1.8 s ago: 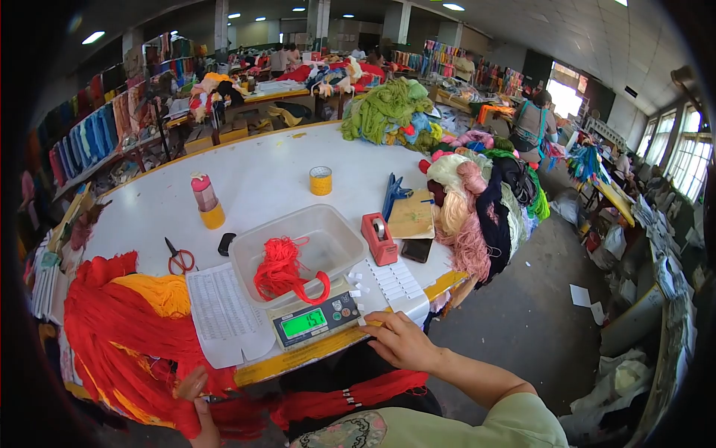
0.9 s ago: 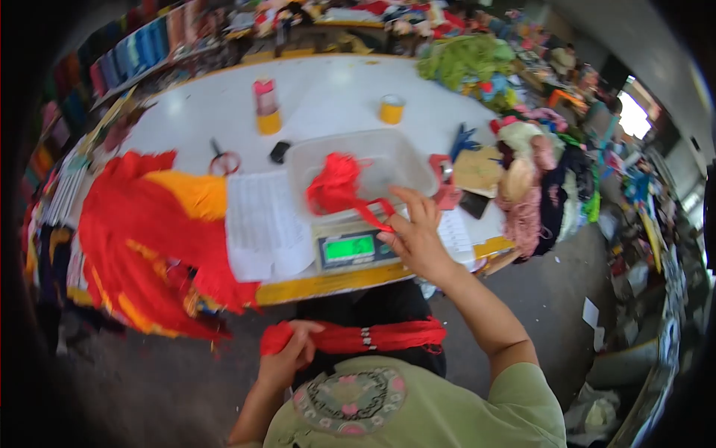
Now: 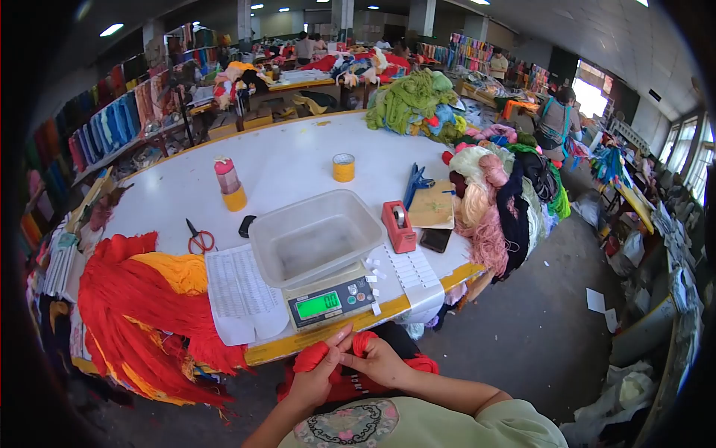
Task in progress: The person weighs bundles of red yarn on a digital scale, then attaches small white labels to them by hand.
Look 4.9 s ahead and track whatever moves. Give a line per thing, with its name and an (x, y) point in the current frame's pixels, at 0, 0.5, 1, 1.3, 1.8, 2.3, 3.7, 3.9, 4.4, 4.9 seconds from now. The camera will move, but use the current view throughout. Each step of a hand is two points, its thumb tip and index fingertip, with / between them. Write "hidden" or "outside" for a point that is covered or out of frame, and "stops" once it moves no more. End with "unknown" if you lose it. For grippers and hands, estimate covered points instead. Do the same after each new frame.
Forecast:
small red yarn bundle: (365, 343) (370, 347) (301, 374) (301, 375) (398, 371) (388, 370) (372, 367) (371, 361) (364, 363) (325, 393)
thick hank of red yarn: (311, 357) (305, 361) (189, 388) (335, 370) (331, 369) (334, 377) (326, 370) (323, 369) (312, 370) (155, 385)
small white label: hidden hidden hidden hidden hidden hidden (370, 376) (358, 365) (334, 382) (314, 396)
left hand: (333, 347)/(346, 327) (329, 349)/(343, 340) (154, 377)/(164, 338) (382, 372)/(392, 345) (373, 371)/(378, 349) (370, 373)/(374, 354) (363, 369)/(367, 376) (358, 363)/(364, 371) (352, 363)/(344, 352) (168, 382)/(186, 390)
right hand: (339, 357)/(339, 357) (349, 366)/(347, 369) (495, 321)/(499, 318) (391, 378)/(383, 372) (417, 350)/(418, 352) (432, 285)/(431, 278) (374, 374)/(370, 364) (366, 367)/(366, 356) (365, 370)/(358, 350) (457, 352)/(460, 358)

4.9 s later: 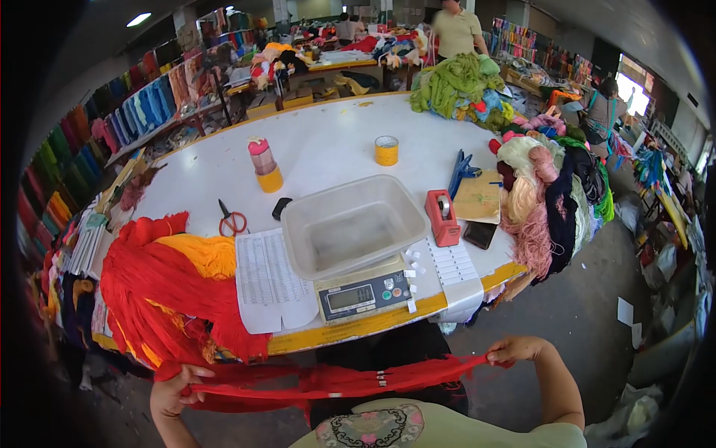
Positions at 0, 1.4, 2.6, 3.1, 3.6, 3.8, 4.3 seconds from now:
small red yarn bundle: hidden (317, 326) (494, 372) (563, 325) (447, 124) (400, 125) (336, 245)
thick hank of red yarn: (170, 373) (287, 349) (144, 370) (158, 375) (252, 346) stops
left hand: (183, 371)/(202, 378) (319, 346)/(321, 330) (93, 339)/(101, 339) (118, 357)/(119, 341) (268, 324)/(273, 322) stops
right hand: (488, 359)/(490, 365) (324, 347)/(325, 337) (561, 325)/(564, 331) (634, 269)/(623, 266) unknown

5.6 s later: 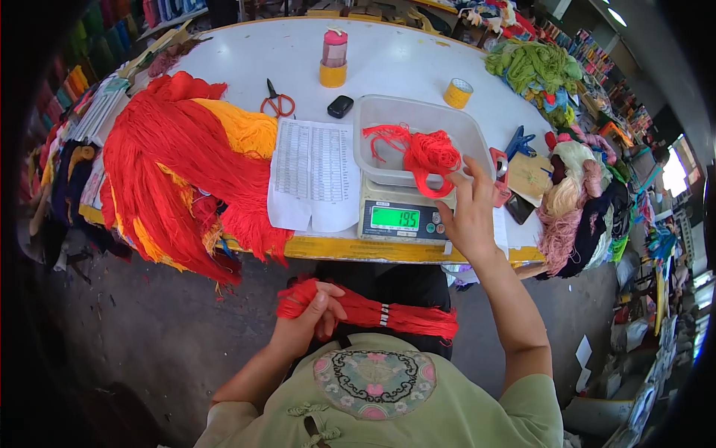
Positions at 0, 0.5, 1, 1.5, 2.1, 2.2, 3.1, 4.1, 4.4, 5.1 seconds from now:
small red yarn bundle: (426, 153) (538, 199) (457, 305) (440, 308) (418, 312) (415, 312) (436, 287) (354, 309) (390, 313) hidden
thick hank of red yarn: (298, 299) (268, 279) (412, 294) (379, 285) (393, 288) (387, 289) (379, 279) (186, 255) (231, 250) (317, 233)
small white label: hidden hidden hidden hidden (434, 279) (426, 281) (423, 280) (339, 310) hidden hidden
left hand: (322, 292)/(336, 294) (299, 279)/(306, 264) (456, 324)/(468, 306) (415, 292)/(421, 284) (437, 301)/(441, 262) (429, 302)/(436, 263) (418, 286)/(417, 293) (201, 261)/(211, 269) (254, 249)/(267, 237) (365, 250)/(368, 220)
right hand: (446, 204)/(449, 177) (651, 257)/(653, 248) (448, 326)/(458, 318) (491, 238)/(493, 230) (433, 287)/(437, 283) (428, 289)/(429, 279) (423, 289)/(428, 273) (496, 308)/(496, 315) (446, 300)/(445, 292) (370, 251)/(373, 248)

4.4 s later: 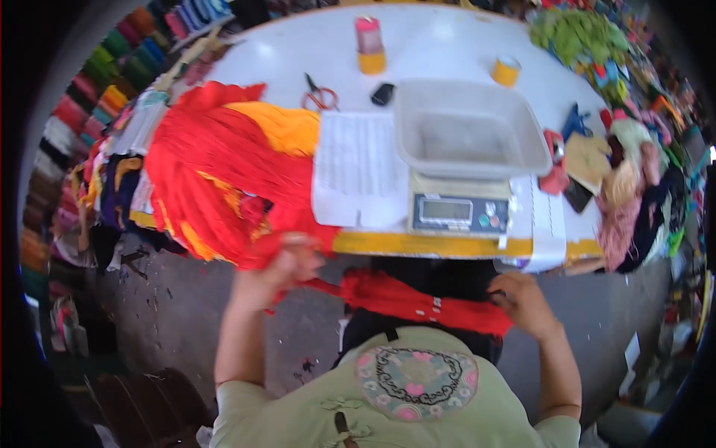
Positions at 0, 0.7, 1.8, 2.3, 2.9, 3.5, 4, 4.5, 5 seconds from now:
small red yarn bundle: hidden (401, 229) (415, 325) (506, 327) (501, 36) (441, 137) (441, 137) (623, 252) (497, 311)
thick hank of red yarn: (268, 255) (352, 238) (180, 262) (212, 268) (299, 232) (277, 269) (307, 291) (323, 278) (450, 297)
left hand: (289, 254)/(306, 240) (403, 255)/(407, 221) (148, 232)/(147, 229) (171, 233)/(180, 233) (324, 215)/(327, 221) (290, 252)/(299, 257) (317, 287)/(331, 293) (319, 277)/(347, 233) (484, 319)/(502, 296)
right hand: (496, 300)/(495, 292) (410, 255)/(414, 251) (560, 320)/(560, 328) (575, 339)/(575, 347) unknown

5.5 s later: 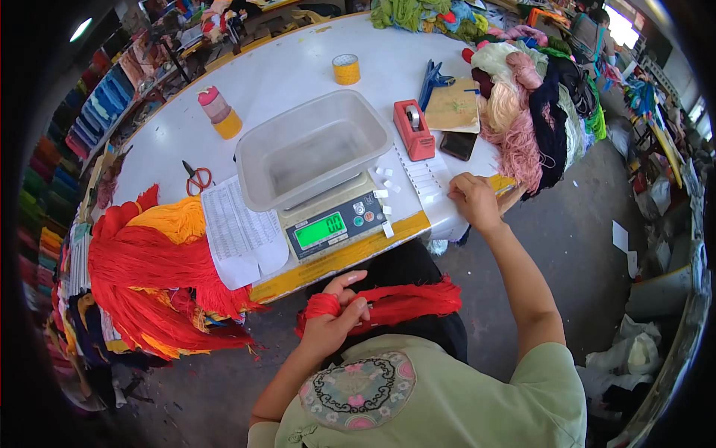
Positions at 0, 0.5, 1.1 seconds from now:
small red yarn bundle: (394, 296) (386, 310) (380, 300)
small white label: hidden (363, 281) (369, 318)
left hand: (364, 302)/(362, 274) (370, 303)/(361, 260) (358, 310)/(364, 314)
right hand: (453, 198)/(455, 191) (369, 290)/(368, 281) (370, 326)/(363, 308)

